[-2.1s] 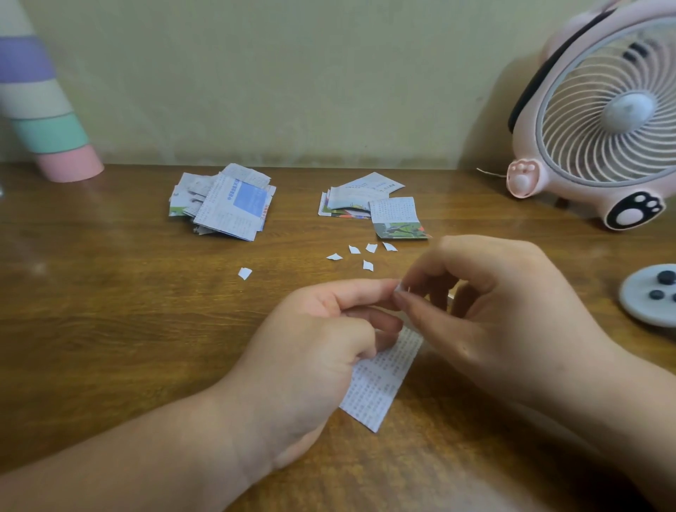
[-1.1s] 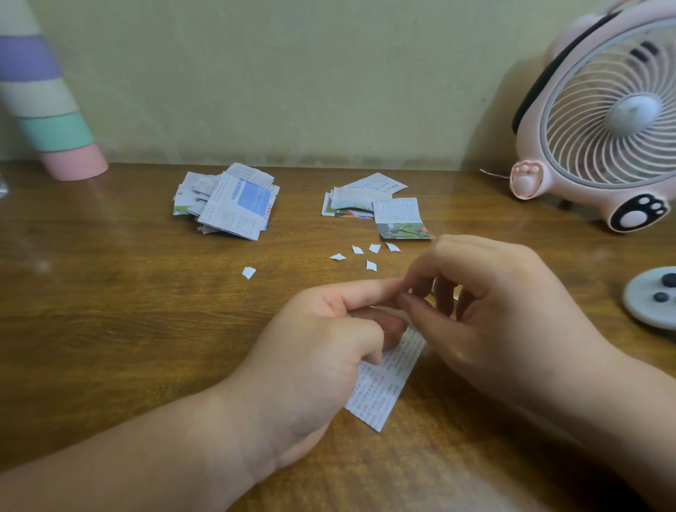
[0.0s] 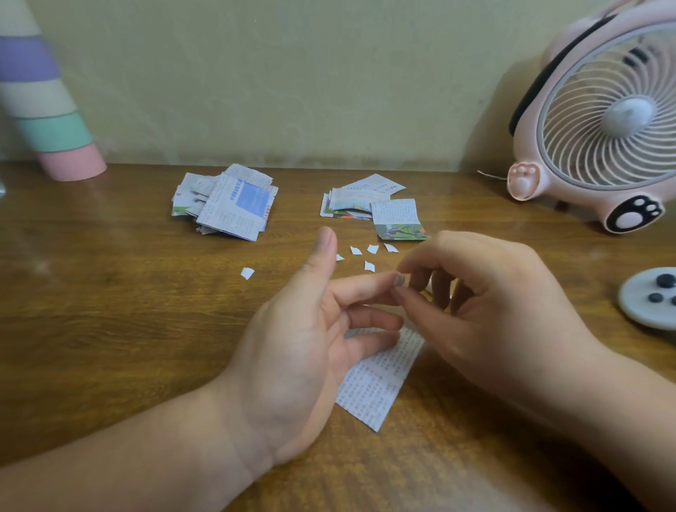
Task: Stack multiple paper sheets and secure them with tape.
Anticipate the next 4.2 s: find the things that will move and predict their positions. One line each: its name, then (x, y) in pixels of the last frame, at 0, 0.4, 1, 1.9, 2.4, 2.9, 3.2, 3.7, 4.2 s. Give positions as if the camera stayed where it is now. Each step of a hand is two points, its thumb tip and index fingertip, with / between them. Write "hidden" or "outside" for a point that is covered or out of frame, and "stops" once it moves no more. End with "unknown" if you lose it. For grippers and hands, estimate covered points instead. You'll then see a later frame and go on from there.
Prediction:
small white tape piece with backing: (400, 280) (401, 284) (398, 288) (396, 292) (392, 302) (384, 291) (389, 289) (396, 261) (374, 247)
left hand: (326, 236)/(399, 285) (322, 234)/(400, 284) (327, 242)/(399, 289) (331, 242)/(400, 290) (337, 242)/(404, 299) (331, 238)/(392, 284) (376, 278)/(392, 284) (352, 262)/(362, 317) (356, 254)/(367, 321)
right hand: (400, 288)/(405, 282) (400, 290)/(406, 286) (399, 295)/(408, 292) (396, 300)/(405, 296) (399, 297)/(403, 301) (392, 291)/(396, 299) (396, 290)/(400, 292) (397, 256)/(402, 261) (398, 233)/(374, 243)

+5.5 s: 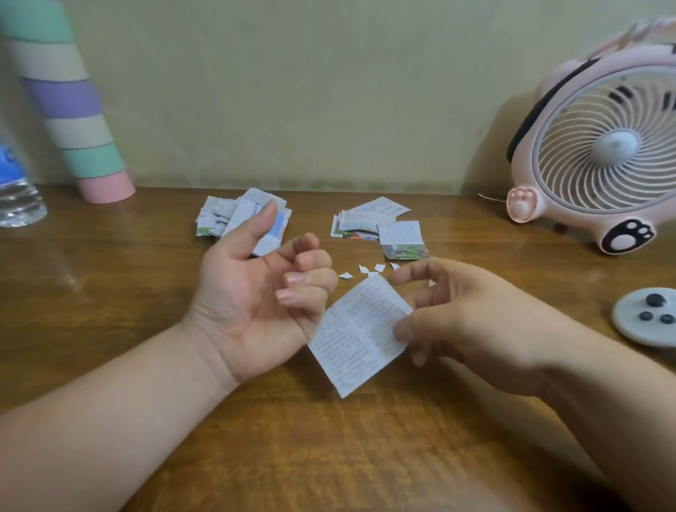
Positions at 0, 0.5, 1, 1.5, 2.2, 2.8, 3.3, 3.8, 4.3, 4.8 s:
rectangular newspaper sheet: (359, 334) (360, 342) (416, 338) (432, 336) (446, 335) (451, 335) (452, 340) (442, 326) (390, 286) (403, 275)
left hand: (281, 200)/(309, 241) (364, 273)/(350, 245) (382, 319)/(365, 262) (379, 317)/(378, 275) (383, 338)/(394, 312) (391, 330)/(397, 322) (395, 329)/(400, 325) (385, 318)/(388, 333) (356, 296)/(376, 296) (339, 243)/(404, 290)
right hand: (394, 343)/(385, 291) (407, 347)/(380, 275) (374, 295)/(379, 298) (391, 308)/(384, 324) (404, 320)/(405, 332) (403, 320)/(426, 339) (398, 347)/(389, 344) (402, 295)/(393, 313) (380, 305)/(392, 294) (386, 287)/(390, 290)

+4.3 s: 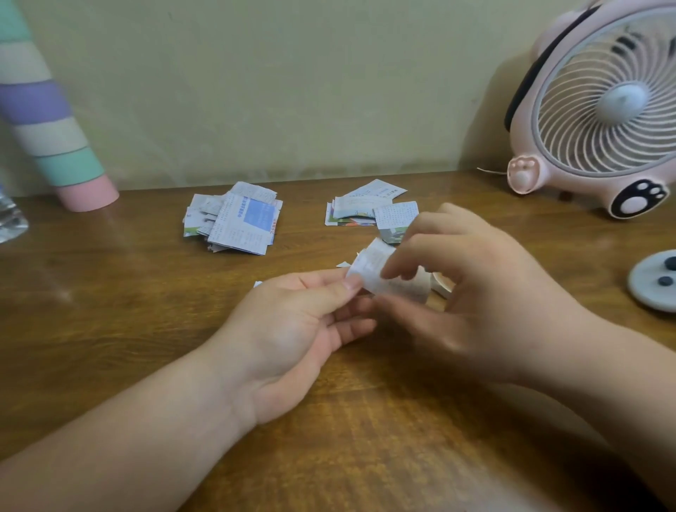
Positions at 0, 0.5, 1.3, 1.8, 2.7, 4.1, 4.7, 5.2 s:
rectangular newspaper sheet: (391, 272) (403, 259) (407, 276) (412, 303) (395, 329) (346, 281) (341, 290) (336, 315)
left hand: (355, 286)/(376, 284) (331, 231)/(405, 276) (341, 236)/(401, 266) (378, 293)/(398, 292) (378, 303)/(371, 262) (234, 197)/(253, 253) (338, 264)/(309, 227) (345, 252)/(327, 221)
right hand: (381, 294)/(393, 281) (386, 274)/(391, 277) (394, 246)/(400, 254) (398, 251)/(402, 252) (394, 267)/(401, 284) (375, 266)/(370, 266) (374, 280)/(380, 284) (364, 326)/(371, 310)

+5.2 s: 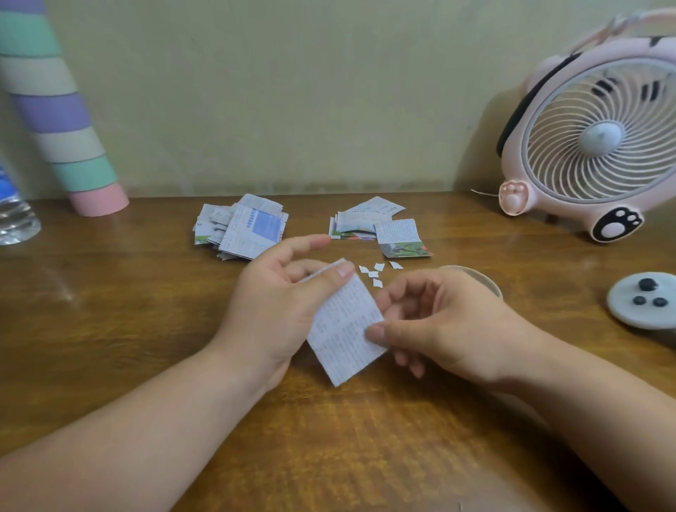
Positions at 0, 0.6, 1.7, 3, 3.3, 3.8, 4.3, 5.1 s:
rectangular newspaper sheet: (343, 322) (328, 290) (373, 328) (361, 366) (350, 369) stops
thin white tape roll: (466, 291) (466, 291) (466, 291) (466, 291) (463, 292) (418, 309) (431, 332) (429, 304)
left hand: (352, 264)/(336, 236) (322, 265)/(319, 232) (348, 265)/(348, 239) (378, 268)/(377, 302) (398, 282)/(395, 297) (410, 317)/(397, 287) (388, 299)/(386, 281) (389, 294)/(390, 296)
right hand: (368, 333)/(374, 319) (384, 282)/(357, 325) (380, 299)/(379, 272) (362, 365)/(365, 394) (432, 322)/(446, 307) (405, 313)/(414, 321) (392, 293)/(402, 324) (390, 307)/(425, 328)

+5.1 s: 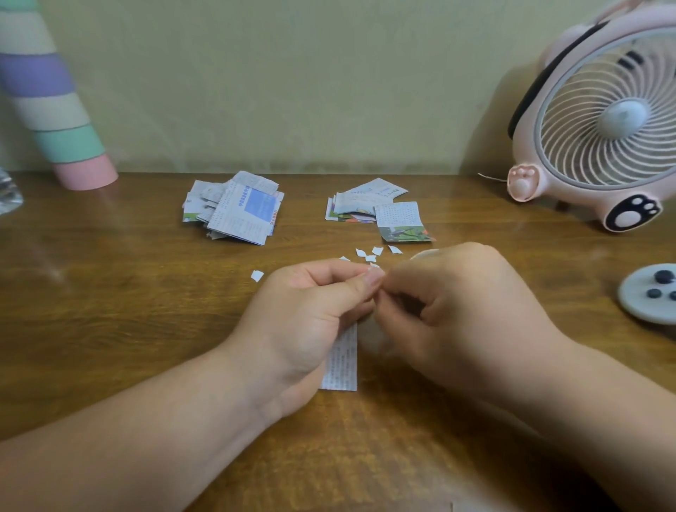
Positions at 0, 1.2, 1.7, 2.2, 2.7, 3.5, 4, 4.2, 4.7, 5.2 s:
thin white tape roll: (428, 290) hidden hidden hidden (459, 336) stops
small white tape piece with backing: (377, 270) (374, 268) (388, 269) (391, 268) (397, 268) (402, 264) (404, 261) stops
left hand: (384, 278)/(386, 281) (371, 278)/(390, 283) (362, 301)/(403, 281) (366, 306)/(395, 273) (383, 309)/(412, 266) (383, 319)/(413, 267) (391, 322)/(431, 263) (390, 320)/(433, 260) (400, 315)/(421, 254) (397, 316)/(424, 257)
right hand: (385, 292)/(423, 316) (371, 280)/(391, 305) (390, 272)/(394, 304) (391, 269)/(384, 294) (394, 276)/(391, 295) (402, 272)/(395, 295) (401, 270)/(396, 278) (407, 270)/(402, 272) (408, 270)/(402, 271) (404, 268)/(403, 281)

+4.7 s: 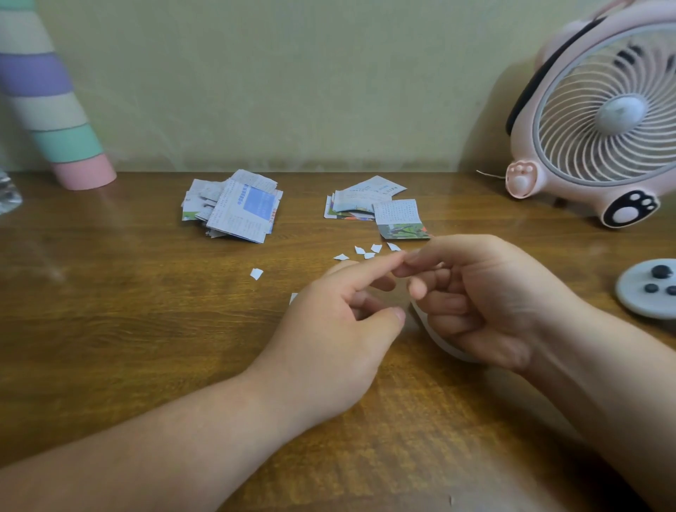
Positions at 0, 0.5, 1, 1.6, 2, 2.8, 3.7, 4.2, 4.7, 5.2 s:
small white tape piece with backing: (406, 254) (405, 255) (403, 260) (402, 268) (397, 267) (384, 264) (396, 277) (387, 280) stops
left hand: (399, 311)/(419, 251) (396, 312)/(422, 254) (401, 321)/(422, 261) (397, 321)/(427, 280) (391, 298)/(405, 271) (372, 296)/(392, 263) (388, 297)/(403, 282) (385, 278)/(398, 282) (384, 280)/(391, 283) (375, 283)/(392, 277)
right hand: (406, 267)/(400, 268) (403, 265)/(401, 277) (406, 271)/(402, 287) (408, 276)/(412, 303) (396, 278)/(405, 296) (380, 266)/(386, 284) (394, 287)/(406, 290) (380, 293)/(393, 279) (385, 284)/(386, 286) (386, 276)/(396, 283)

